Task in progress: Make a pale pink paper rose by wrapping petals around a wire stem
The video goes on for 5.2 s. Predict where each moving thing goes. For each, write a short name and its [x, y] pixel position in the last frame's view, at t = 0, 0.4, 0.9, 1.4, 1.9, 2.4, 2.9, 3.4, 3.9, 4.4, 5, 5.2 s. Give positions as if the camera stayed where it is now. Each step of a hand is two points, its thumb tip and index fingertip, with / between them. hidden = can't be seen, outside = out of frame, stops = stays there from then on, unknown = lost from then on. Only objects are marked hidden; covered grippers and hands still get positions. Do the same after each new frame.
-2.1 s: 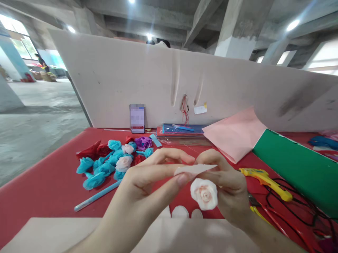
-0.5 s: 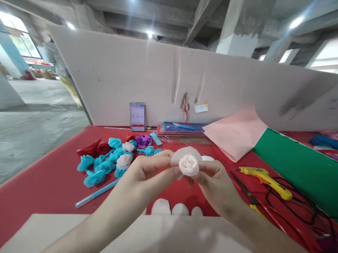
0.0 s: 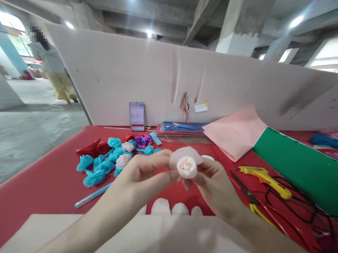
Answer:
pale pink paper rose on wire stem: [187, 167] [187, 165] [185, 161] [182, 165] [180, 167] [174, 168] [169, 177] [174, 171] [170, 175] [168, 183] [170, 176] [170, 176]
pale pink paper petal: [184, 154] [182, 153] [177, 157] [173, 163] [173, 160] [171, 160] [163, 172] [178, 164] [178, 170] [173, 178] [176, 171] [176, 173]
left hand: [180, 170]/[199, 178] [179, 173]/[201, 179] [179, 170]/[199, 170] [187, 180]/[199, 157] [190, 175]/[194, 167] [178, 179]/[189, 158] [170, 189]/[190, 170] [182, 178]/[183, 152] [174, 181]/[183, 168] [170, 190]/[185, 187] [176, 177]/[183, 158] [180, 179]/[180, 169]
right hand: [188, 170]/[181, 171] [188, 171]/[186, 173] [188, 168]/[184, 173] [187, 174]/[184, 184] [186, 177]/[186, 186] [180, 181]/[180, 187] [176, 191]/[182, 196] [179, 187]/[186, 193] [175, 194]/[181, 193] [178, 191]/[176, 203] [180, 187]/[185, 198] [177, 189]/[180, 194]

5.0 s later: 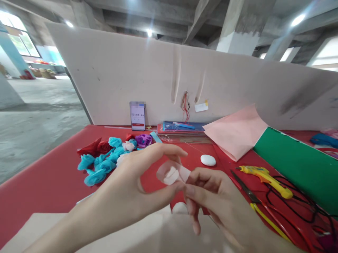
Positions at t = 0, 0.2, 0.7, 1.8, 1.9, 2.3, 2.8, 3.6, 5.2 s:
pale pink paper rose on wire stem: [171, 176] [171, 175] [169, 175] [183, 157] [185, 158] [195, 157] [197, 156] [190, 170] [196, 200]
pale pink paper petal: [177, 170] [178, 173] [176, 173] [180, 154] [181, 155] [190, 152] [191, 152] [193, 175] [192, 215]
left hand: [177, 177]/[184, 158] [181, 178]/[182, 169] [178, 180]/[179, 164] [186, 169]/[183, 182] [184, 164]/[180, 177] [174, 177]/[203, 176] [172, 180]/[202, 177] [177, 173]/[186, 173] unknown
right hand: [182, 187]/[186, 197] [178, 188]/[181, 193] [177, 188]/[179, 194] [194, 171]/[191, 178] [196, 171]/[193, 178] [197, 169]/[199, 177] [198, 168]/[202, 178] [193, 176]/[192, 187] [197, 204]/[195, 209]

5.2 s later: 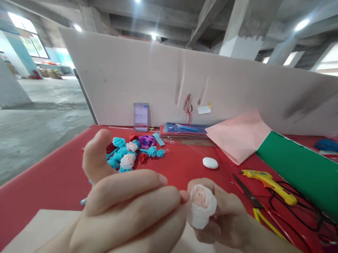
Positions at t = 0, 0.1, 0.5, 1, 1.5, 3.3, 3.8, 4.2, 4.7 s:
pale pink paper rose on wire stem: [202, 202] [204, 204] [202, 192] [206, 203] [205, 209] hidden [209, 184] [205, 188] [205, 188]
pale pink paper petal: [198, 216] [195, 215] [194, 191] [199, 204] [197, 210] [211, 194] [205, 193] [200, 199] [200, 197]
right hand: [203, 205]/[201, 210] [203, 201]/[201, 209] [200, 192]/[198, 193] [200, 201]/[199, 200] [203, 205]/[199, 209] unknown

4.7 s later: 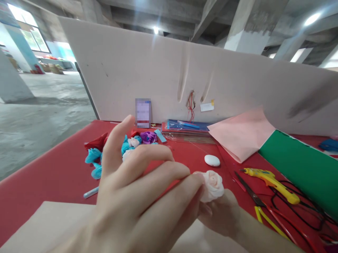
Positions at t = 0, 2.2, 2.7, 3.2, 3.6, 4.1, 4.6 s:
pale pink paper rose on wire stem: [212, 185] [209, 193] [211, 194] [209, 186] [210, 188] [211, 197] [209, 187]
left hand: [199, 178]/[199, 189] [195, 176]/[194, 182] [194, 178]/[194, 182] [206, 180]/[194, 202] [189, 178]/[188, 197] [192, 182]/[185, 203] [183, 189]/[189, 206]
right hand: [208, 189]/[202, 200] [198, 189]/[184, 210] [195, 189]/[182, 209] [181, 187]/[168, 190] [194, 191]/[195, 201] [199, 202]/[196, 208] [197, 190]/[190, 202]

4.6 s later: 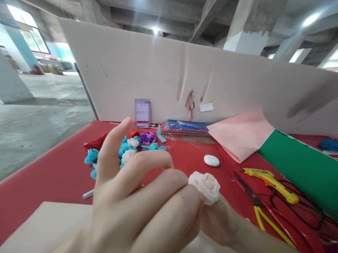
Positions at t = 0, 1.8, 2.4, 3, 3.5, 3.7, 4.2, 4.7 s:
pale pink paper rose on wire stem: [207, 187] [214, 205] [208, 208] [202, 199] [206, 169] [208, 170] [209, 174] [217, 184]
left hand: [180, 189]/[187, 205] [199, 182]/[200, 212] [204, 182]/[190, 208] [196, 167]/[189, 199] [183, 165]/[191, 188] [189, 168]/[200, 187] [194, 169]/[195, 196] [195, 168]/[204, 186]
right hand: [195, 190]/[188, 202] [197, 202]/[205, 215] [199, 207]/[200, 216] [193, 197]/[199, 210] [209, 174]/[202, 194] [210, 172]/[196, 177] [203, 178]/[199, 188] [208, 181]/[203, 186]

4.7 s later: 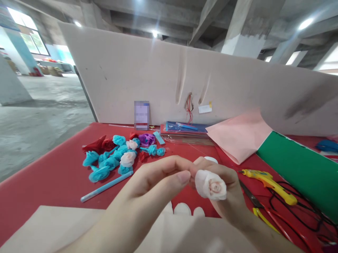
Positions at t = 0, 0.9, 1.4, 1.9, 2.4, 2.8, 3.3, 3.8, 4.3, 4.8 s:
pale pink paper rose on wire stem: [213, 186] [205, 194] [202, 188] [208, 173] [201, 171] [198, 171] [194, 171] [193, 171] [195, 174] [188, 168]
left hand: [191, 170]/[200, 187] [196, 174]/[206, 182] [188, 165]/[197, 177] [194, 168]/[209, 171] [202, 182]/[209, 191] [204, 183]/[211, 199] [197, 179]/[201, 205] [193, 181]/[201, 206] [202, 183]/[207, 206] [196, 175]/[193, 185]
right hand: [205, 183]/[200, 187] [207, 191]/[194, 184] [196, 184]/[194, 187] [207, 175]/[198, 185] [206, 178]/[204, 200] [206, 179]/[199, 197] [210, 171]/[197, 200] [206, 173]/[195, 199] [204, 179]/[198, 198] [188, 186]/[182, 191]

